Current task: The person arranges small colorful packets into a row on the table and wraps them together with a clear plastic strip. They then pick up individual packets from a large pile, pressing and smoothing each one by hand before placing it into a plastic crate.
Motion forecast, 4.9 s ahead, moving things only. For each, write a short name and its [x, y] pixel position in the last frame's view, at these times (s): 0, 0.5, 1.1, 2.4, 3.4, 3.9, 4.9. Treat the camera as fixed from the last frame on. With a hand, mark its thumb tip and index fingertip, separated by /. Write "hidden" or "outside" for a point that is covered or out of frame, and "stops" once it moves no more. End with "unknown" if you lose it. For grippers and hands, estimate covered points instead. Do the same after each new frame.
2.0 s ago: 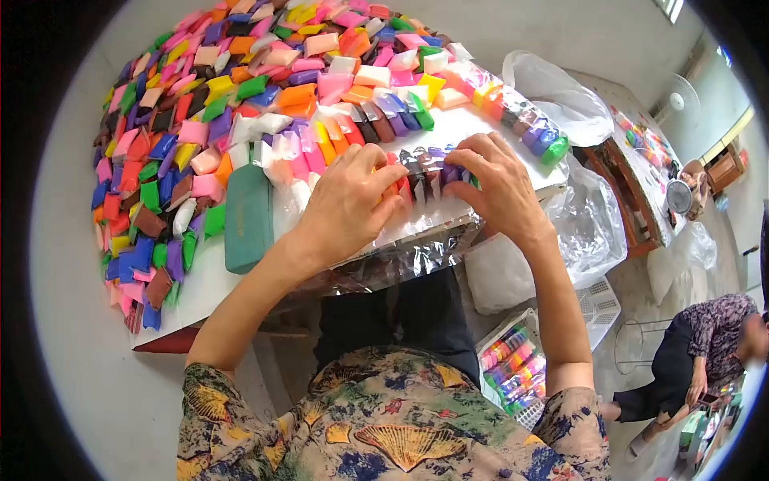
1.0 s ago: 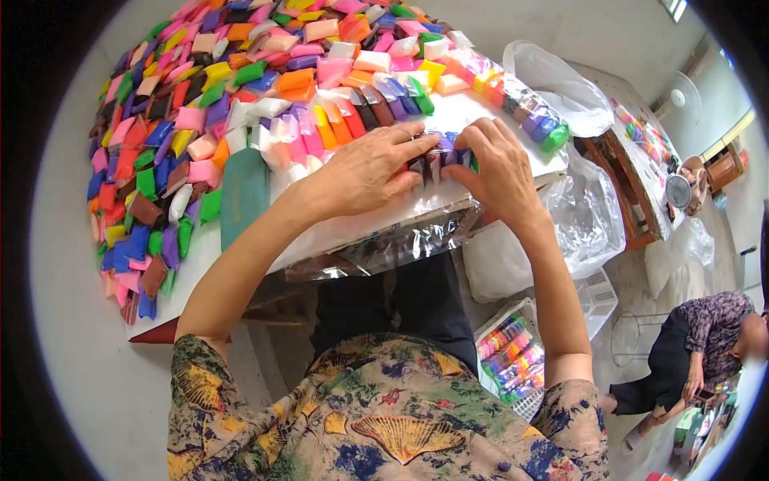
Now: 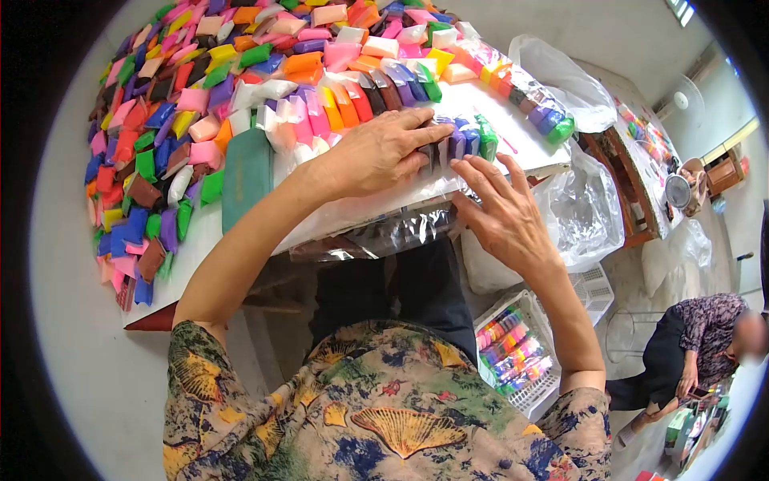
left hand: [420, 158]/[453, 125] [421, 160]/[450, 127] [407, 151]/[403, 139] [368, 141]/[363, 146] [363, 146]/[345, 142] [365, 147]/[343, 146] [384, 122]/[390, 110]
right hand: [471, 212]/[464, 197] [463, 167]/[462, 160] [448, 148]/[455, 145] [445, 130]/[456, 132] [427, 127]/[464, 127] [410, 134]/[456, 115] [428, 103]/[454, 123]

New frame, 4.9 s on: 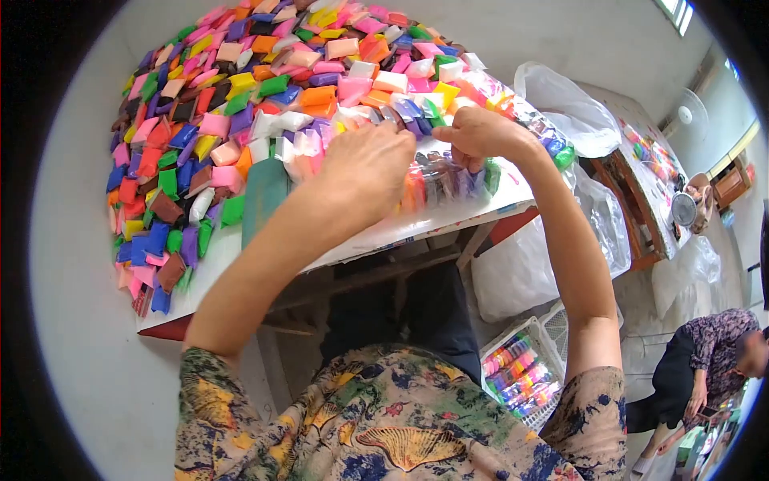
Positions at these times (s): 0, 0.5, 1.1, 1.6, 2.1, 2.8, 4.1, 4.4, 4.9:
left hand: [390, 160]/[396, 148] [446, 161]/[440, 155] [447, 155]/[443, 158] [476, 156]/[472, 161] [476, 155]/[472, 163] [448, 159]/[451, 143] stops
right hand: [433, 139]/[457, 158] [490, 185]/[486, 169] [486, 156]/[488, 166] [484, 155]/[487, 166] [481, 155]/[485, 167] [485, 155]/[486, 167] [478, 161]/[484, 165] stops

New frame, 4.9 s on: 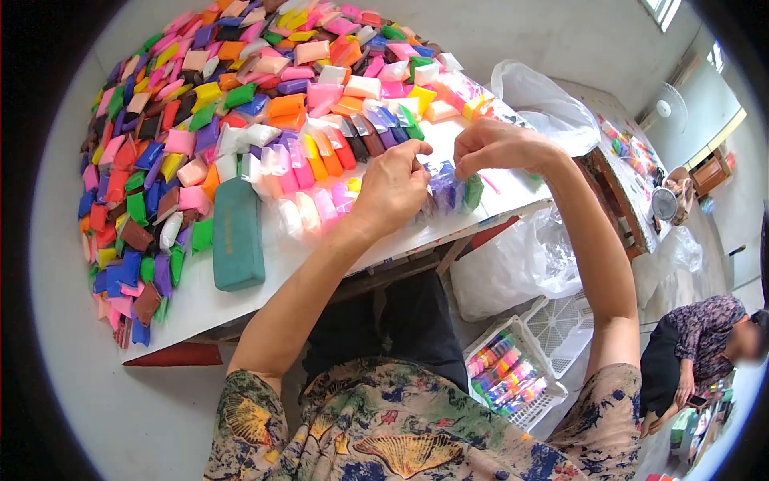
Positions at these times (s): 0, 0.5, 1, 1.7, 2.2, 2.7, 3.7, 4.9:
left hand: [425, 173]/[425, 153] [423, 172]/[425, 151] [423, 172]/[425, 151] [421, 173]/[423, 151] [422, 175]/[421, 145] [419, 176]/[416, 144] [415, 180]/[401, 158] [317, 253]/[279, 196]
right hand: [460, 174]/[466, 174] [458, 180]/[464, 178] [459, 182]/[466, 177] [467, 157]/[481, 165] [471, 167]/[477, 177] [474, 173]/[484, 181] [446, 196]/[439, 183] [431, 193]/[426, 175]

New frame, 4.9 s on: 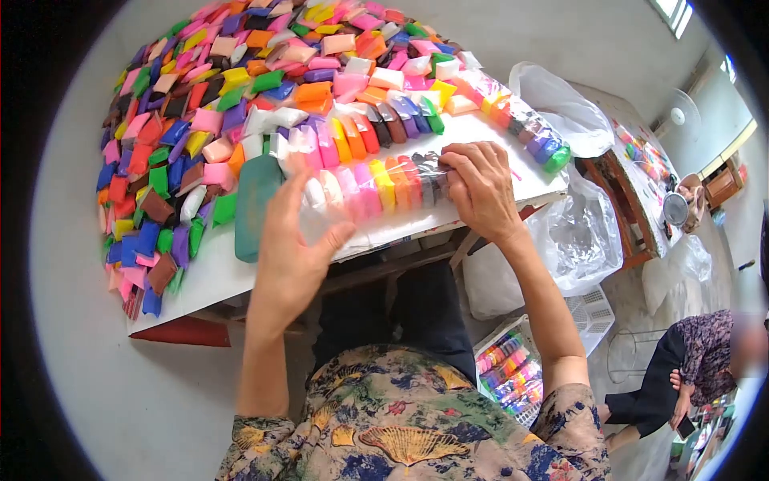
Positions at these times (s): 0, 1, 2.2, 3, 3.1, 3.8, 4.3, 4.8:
row of colorful packets in clear plastic wrap: [399, 186] [404, 184] [400, 178] [395, 182] [398, 183] [403, 181] [411, 178] [414, 179]
left hand: [342, 222]/[308, 168] [309, 190]/[324, 192] [312, 189]/[311, 205] [323, 206]/[320, 168] [346, 207]/[341, 174] [348, 204]/[343, 181] [346, 200]/[335, 173] [359, 203]/[349, 180]
right hand: [452, 175]/[447, 158] [396, 166]/[387, 162] [386, 163]/[382, 151] [374, 201]/[360, 185] [372, 199]/[360, 184] [408, 190]/[396, 165] [496, 166]/[496, 147] [489, 177]/[485, 156]

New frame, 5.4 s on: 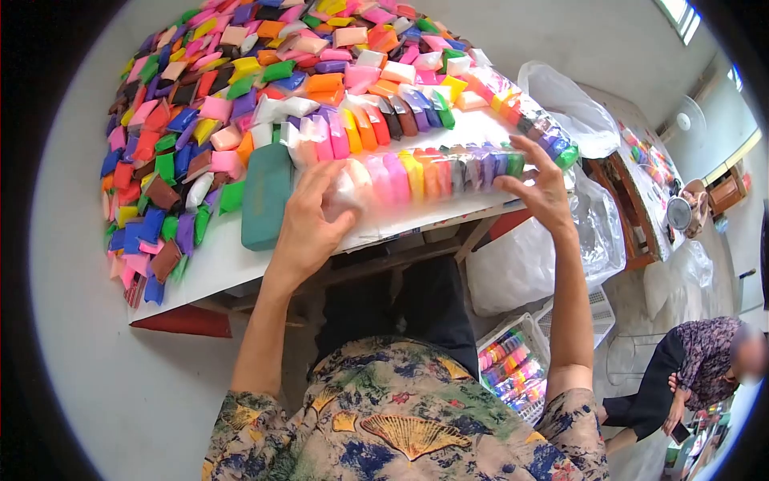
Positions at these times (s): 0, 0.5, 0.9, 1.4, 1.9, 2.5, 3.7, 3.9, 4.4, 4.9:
row of colorful packets in clear plastic wrap: [425, 174] [422, 169] [428, 166] [428, 165] [427, 169] [432, 164] [428, 173] [432, 189] [422, 180] [423, 182]
left hand: [357, 213]/[345, 165] [364, 212]/[340, 169] [369, 219]/[332, 190] [381, 212]/[338, 174] [362, 208]/[316, 157] [411, 183]/[401, 140] [392, 199]/[381, 147] [372, 229]/[368, 168] [379, 218]/[377, 168] [362, 201]/[362, 175]
right hand: [497, 178]/[511, 139] [495, 127]/[511, 112] [503, 114]/[523, 107] [512, 125]/[517, 123] [520, 133]/[522, 130] [471, 162]/[473, 133] [480, 192]/[487, 130] [495, 212]/[500, 154] [466, 196]/[472, 159] [475, 196]/[473, 171]

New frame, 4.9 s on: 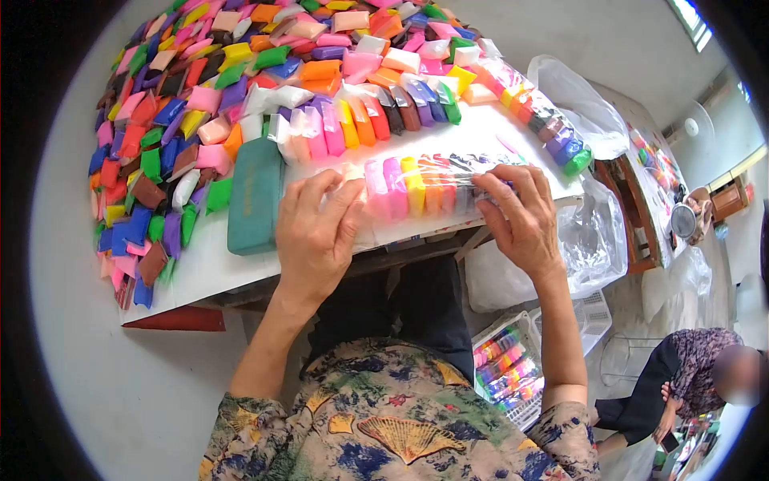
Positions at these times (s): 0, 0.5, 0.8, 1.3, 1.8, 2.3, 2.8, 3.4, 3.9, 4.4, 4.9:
row of colorful packets in clear plastic wrap: [425, 186] [425, 185] [427, 184] [427, 184] [549, 267] [525, 401] [508, 400] [520, 393] stops
left hand: [356, 207]/[356, 178] [396, 212]/[398, 175] [378, 209]/[385, 184] [337, 208]/[329, 180] [336, 240]/[335, 209] [384, 227]/[379, 207] [376, 222]/[362, 195] [366, 214]/[355, 191] [374, 226]/[369, 203] [412, 251]/[397, 220] [378, 242]/[373, 212]
right hand: [482, 203]/[481, 177] [410, 205]/[408, 173] [503, 198]/[500, 177] [433, 216]/[432, 150] [560, 311]/[578, 270] [533, 390]/[529, 389] [511, 395]/[512, 404] [489, 404]/[499, 407] [507, 375]/[516, 376] [462, 282]/[478, 273] [423, 304]/[436, 282]

